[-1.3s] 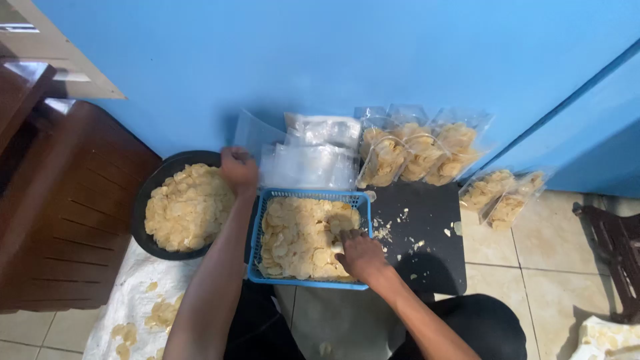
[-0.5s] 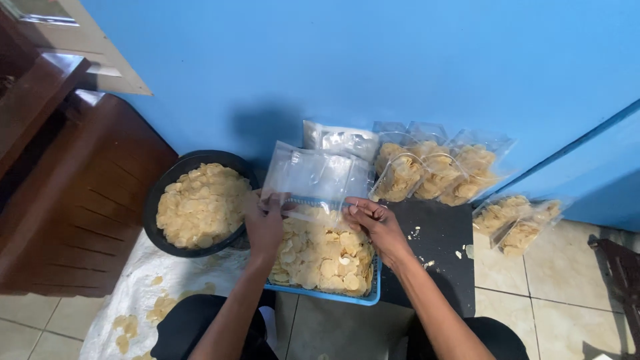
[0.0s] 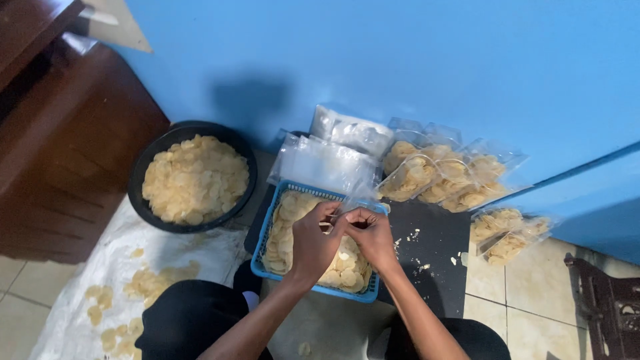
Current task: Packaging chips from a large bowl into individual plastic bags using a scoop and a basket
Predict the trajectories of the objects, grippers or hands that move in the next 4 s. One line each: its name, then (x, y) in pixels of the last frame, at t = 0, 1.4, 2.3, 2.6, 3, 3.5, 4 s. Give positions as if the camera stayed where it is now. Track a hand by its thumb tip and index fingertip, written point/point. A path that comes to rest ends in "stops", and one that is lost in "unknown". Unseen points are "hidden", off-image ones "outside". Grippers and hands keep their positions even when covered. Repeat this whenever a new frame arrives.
clear plastic zip bag: (358, 195) (364, 193) (361, 198) (369, 198) (394, 239) (404, 222) (410, 231)
left hand: (348, 215)/(341, 206) (350, 220)/(345, 231) (353, 224)/(350, 230) (367, 249)/(357, 260) (330, 193)/(340, 188) (416, 299)/(388, 240) (394, 292)/(392, 297)
right hand: (333, 222)/(339, 218) (355, 224)/(362, 202) (358, 225)/(345, 212) (372, 208)/(365, 188) (378, 220)/(371, 181) (407, 203)/(401, 178) (413, 193)/(408, 174)

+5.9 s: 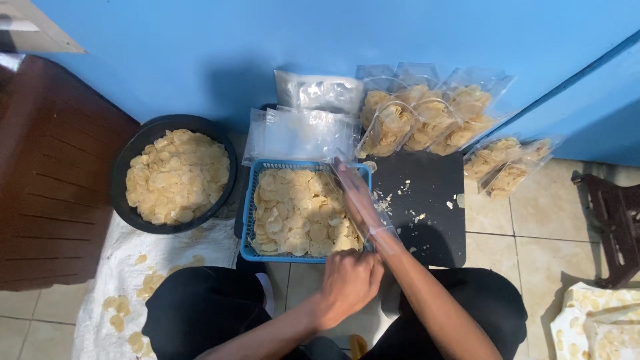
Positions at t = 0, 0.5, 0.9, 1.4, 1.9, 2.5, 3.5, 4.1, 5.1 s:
clear plastic zip bag: (360, 200) (335, 198) (317, 185) (328, 187) (333, 181) (324, 187) (307, 181) (299, 185) (302, 190)
left hand: (377, 259)/(370, 270) (338, 187)/(324, 188) (308, 167)/(262, 173) (334, 208)/(327, 147) (345, 202)/(327, 168) (322, 234)/(325, 157) (313, 209)/(299, 160) (302, 204)/(282, 155) (307, 214)/(285, 166)
right hand: (340, 167)/(339, 154) (320, 192)/(309, 183) (340, 188)/(330, 176) (331, 185)/(329, 170) (346, 182)/(347, 178) (325, 205)/(318, 197) (335, 192)/(324, 185) (310, 243)/(318, 215) (335, 198)/(332, 190)

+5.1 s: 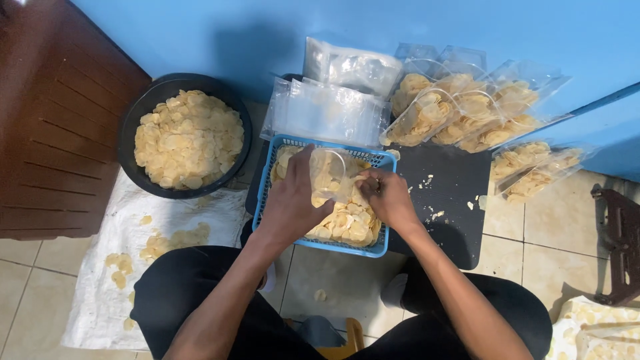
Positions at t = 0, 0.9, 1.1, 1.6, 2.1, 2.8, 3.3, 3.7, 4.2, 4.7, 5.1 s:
clear plastic zip bag: (329, 174) (339, 169) (339, 171) (342, 173) (341, 171) (322, 157) (322, 160) (330, 168) (334, 173) (342, 177) (342, 177)
pinch of pale yellow chips: (362, 180) (370, 159) (372, 159) (370, 160) (353, 156) hidden hidden hidden hidden hidden hidden
pinch of pale yellow chips: hidden hidden hidden hidden hidden hidden hidden (367, 185) (380, 160) (377, 168) (367, 163)
left hand: (330, 200)/(314, 146) (339, 199)/(320, 140) (338, 199)/(319, 140) (340, 199)/(323, 142) (342, 196)/(323, 143) (338, 183)/(293, 129) (335, 184)/(294, 128) (341, 198)/(309, 136) (339, 203)/(317, 142) (344, 207)/(326, 146) (346, 205)/(326, 146)
right hand: (359, 184)/(356, 176) (364, 160)/(361, 152) (365, 156)/(360, 150) (362, 162)/(359, 143) (362, 164)/(356, 148) (355, 201)/(356, 194) (363, 199)/(358, 186) (362, 194)/(362, 186) (383, 163)/(385, 157) (379, 172)/(369, 158) (372, 164)/(363, 163)

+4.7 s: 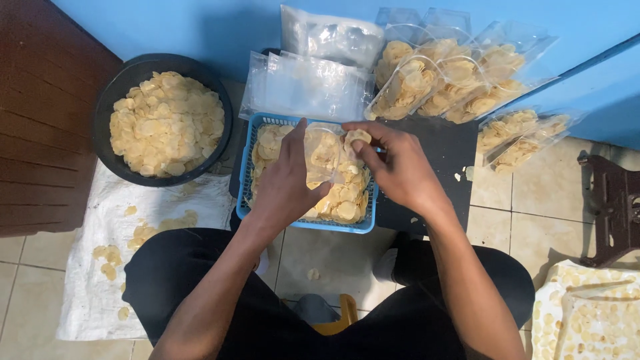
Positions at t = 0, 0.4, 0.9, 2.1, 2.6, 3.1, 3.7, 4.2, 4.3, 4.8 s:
clear plastic zip bag: (323, 153) (323, 153) (314, 148) (314, 148) (317, 152) (315, 149) (298, 133) (303, 137) (304, 141) (316, 152)
pinch of pale yellow chips: hidden hidden hidden (352, 156) (347, 134) hidden hidden hidden hidden hidden
pinch of pale yellow chips: hidden hidden hidden hidden hidden hidden hidden (351, 168) (346, 164) (335, 140)
left hand: (327, 184)/(305, 121) (329, 182)/(305, 120) (325, 174)/(290, 114) (327, 178)/(293, 115) (327, 178)/(297, 118) (326, 177)/(294, 117) (310, 164)/(266, 105) (316, 166)/(273, 104) (316, 169)/(277, 105) (324, 184)/(298, 118)
right hand: (359, 144)/(348, 130) (351, 136)/(342, 135) (365, 131)/(360, 130) (351, 159)/(344, 148) (349, 135)/(343, 119) (361, 119)/(349, 120) (343, 207)/(335, 193) (350, 168)/(346, 164) (351, 163)/(347, 158) (349, 134)/(341, 123)

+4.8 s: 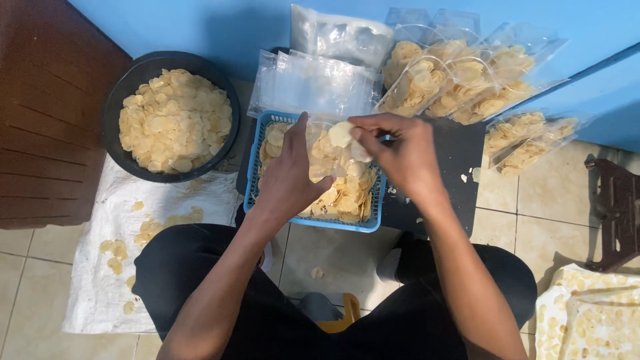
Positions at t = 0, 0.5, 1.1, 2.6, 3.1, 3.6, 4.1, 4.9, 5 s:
right hand: (358, 130)/(350, 119) (376, 116)/(359, 114) (362, 171)/(357, 168) (352, 121)/(344, 114) (345, 190)/(349, 183) (357, 162)/(357, 159) (349, 178)/(346, 173) (365, 172)/(366, 178) (364, 173)/(365, 178)

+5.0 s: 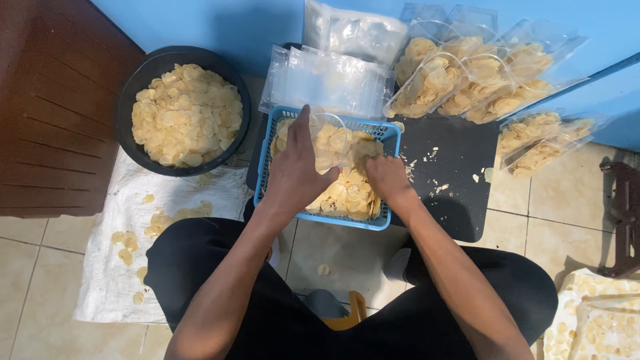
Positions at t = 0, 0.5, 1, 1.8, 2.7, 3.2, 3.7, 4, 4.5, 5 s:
right hand: (374, 171)/(375, 176) (371, 159)/(372, 150) (359, 119)/(363, 112) (371, 169)/(370, 167) (364, 179)/(363, 176) (357, 178)/(356, 165) (358, 129)/(363, 119) (394, 222)/(363, 210) (527, 339)/(465, 300) (367, 188)/(373, 187)

